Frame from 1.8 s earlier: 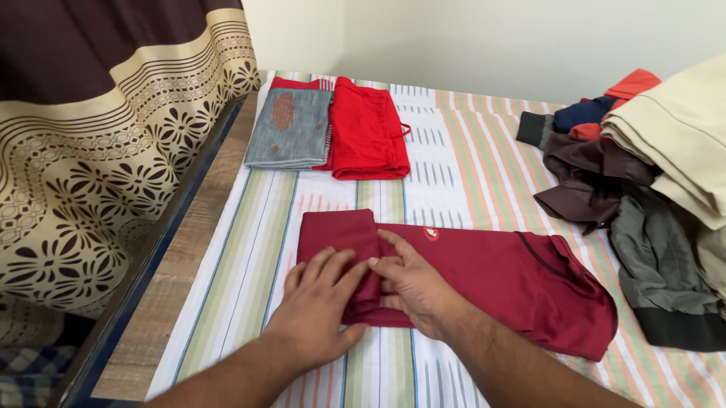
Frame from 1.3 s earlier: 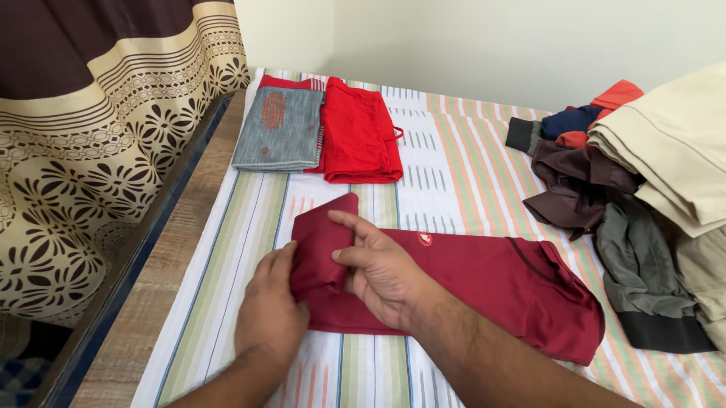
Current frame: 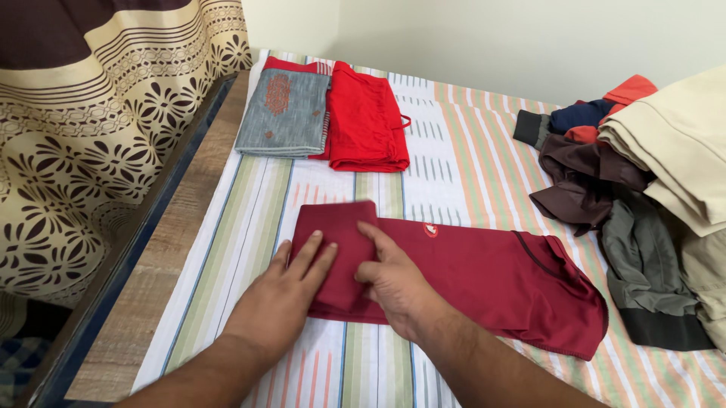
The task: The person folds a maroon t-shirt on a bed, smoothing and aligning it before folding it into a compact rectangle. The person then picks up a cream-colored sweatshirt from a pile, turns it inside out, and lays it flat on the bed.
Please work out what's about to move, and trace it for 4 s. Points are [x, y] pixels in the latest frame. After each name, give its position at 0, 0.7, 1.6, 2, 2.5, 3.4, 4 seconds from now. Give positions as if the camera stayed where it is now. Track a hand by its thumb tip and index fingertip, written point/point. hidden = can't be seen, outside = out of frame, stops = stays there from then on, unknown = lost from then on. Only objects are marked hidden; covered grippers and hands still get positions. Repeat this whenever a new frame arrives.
maroon t-shirt: [448, 278] [447, 277] [443, 277] [446, 281] [443, 281] [475, 281] [504, 283]
left hand: [292, 293]/[331, 243] [348, 303]/[355, 250] [315, 251]/[308, 247] [319, 263]/[307, 243] [322, 269]/[302, 236] [372, 235]/[373, 224] [464, 269]/[446, 254]
right hand: [354, 274]/[359, 226] [354, 298]/[365, 243] [370, 257]/[385, 237] [343, 297]/[359, 246] [363, 306]/[369, 259] [404, 269]/[399, 245] [454, 245]/[435, 242]

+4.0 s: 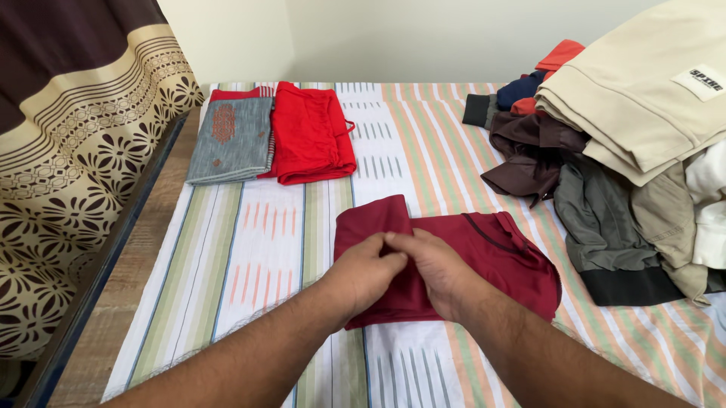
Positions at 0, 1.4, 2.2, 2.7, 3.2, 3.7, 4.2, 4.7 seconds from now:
maroon t-shirt: [450, 263] [452, 271] [450, 272] [448, 272] [448, 268] [450, 270] [405, 274] [406, 279]
left hand: [403, 256]/[395, 245] [364, 278]/[356, 279] [362, 286]/[360, 282] [360, 286]/[359, 281] [367, 272]/[358, 275] [363, 274]/[362, 269] [322, 266]/[330, 271] [334, 295]/[322, 270]
right hand: [393, 234]/[384, 235] [389, 266]/[399, 226] [369, 290]/[377, 244] [385, 277]/[392, 237] [421, 247]/[417, 223] [389, 287]/[389, 243] [369, 331]/[364, 269] [358, 342]/[361, 279]

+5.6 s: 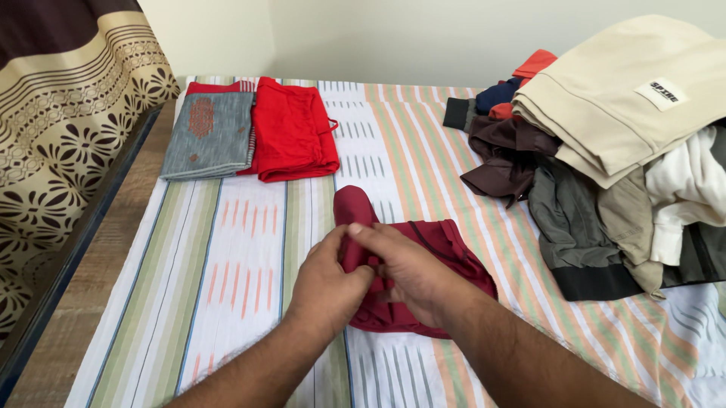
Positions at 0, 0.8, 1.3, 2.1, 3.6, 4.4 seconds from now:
maroon t-shirt: [411, 269] [407, 266] [419, 265] [434, 272] [404, 277] [406, 279]
left hand: [364, 266]/[349, 227] [376, 266]/[347, 254] [400, 266]/[381, 236] [439, 293]/[416, 253] [389, 290]/[339, 250] [366, 314]/[382, 283]
right hand: [359, 227]/[353, 239] [394, 255]/[398, 227] [422, 244]/[426, 232] [467, 264]/[480, 243] [436, 268]/[449, 251] [440, 289]/[445, 295]

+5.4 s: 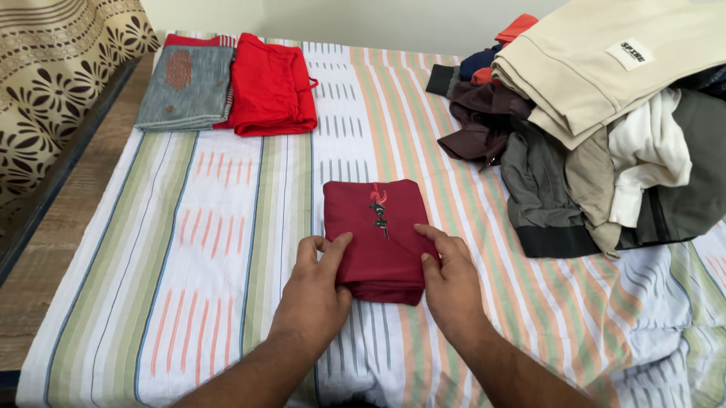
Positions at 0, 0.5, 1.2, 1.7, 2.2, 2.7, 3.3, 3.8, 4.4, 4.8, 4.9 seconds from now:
maroon t-shirt: [378, 239] [379, 238] [376, 243] [373, 249] [372, 245] [375, 242] [372, 242] [375, 240] [369, 232] [356, 241] [355, 241]
left hand: [336, 293]/[347, 237] [330, 288]/[350, 236] [372, 247]/[369, 193] [367, 246]/[352, 204] [369, 249]/[364, 190] [369, 266]/[362, 221] [355, 259]/[305, 236] [349, 276]/[333, 282] [352, 237]/[356, 223] [284, 139]/[343, 188] [252, 149]/[332, 195]
right hand: [424, 254]/[418, 226] [417, 257]/[418, 224] [376, 232]/[379, 188] [369, 241]/[369, 201] [372, 249]/[373, 200] [375, 274]/[375, 224] [373, 267]/[374, 220] [360, 270]/[350, 229] [381, 231]/[357, 160] [376, 219]/[361, 208] [372, 213]/[353, 201]

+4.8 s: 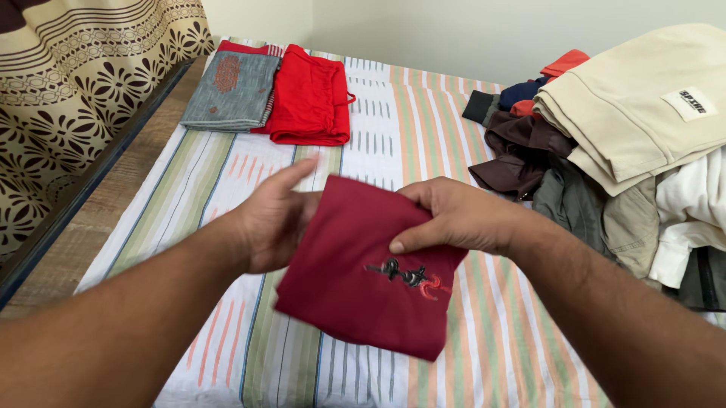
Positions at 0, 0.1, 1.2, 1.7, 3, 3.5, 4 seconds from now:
maroon t-shirt: [372, 266] [371, 267] [379, 274] [369, 281] [383, 227] [341, 184] [290, 145]
left hand: [313, 155]/[365, 209] [281, 161]/[354, 215] [350, 264]/[315, 259] [342, 291]/[309, 260] [360, 194]/[355, 192] [302, 153]/[320, 154] [256, 131]/[276, 119]
right hand: [396, 248]/[382, 233] [393, 242]/[375, 225] [411, 258]/[426, 247] [361, 298]/[360, 252] [407, 210]/[398, 195] [366, 170]/[361, 155] [312, 131]/[314, 115]

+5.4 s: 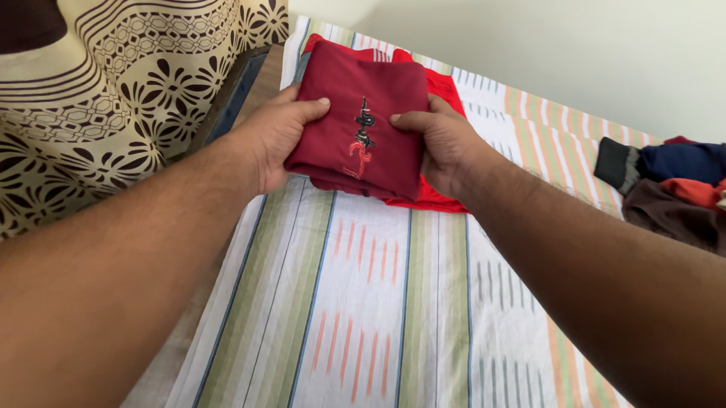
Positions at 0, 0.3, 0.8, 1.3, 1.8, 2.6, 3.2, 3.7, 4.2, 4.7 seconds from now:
maroon t-shirt: [360, 122] [350, 114] [345, 105] [341, 112] [341, 119] [332, 115] stops
left hand: [328, 101]/[333, 89] [320, 94]/[320, 85] [314, 83]/[310, 72] [326, 96]/[322, 38] [335, 114]/[330, 76] [400, 401]/[413, 327] outside/[469, 367] outside/[558, 401] outside outside
right hand: [392, 115]/[392, 93] [381, 106]/[386, 85] [375, 109]/[401, 67] [358, 116]/[375, 66] [342, 137]/[343, 104] [447, 383]/[458, 323] outside/[528, 404] outside outside outside

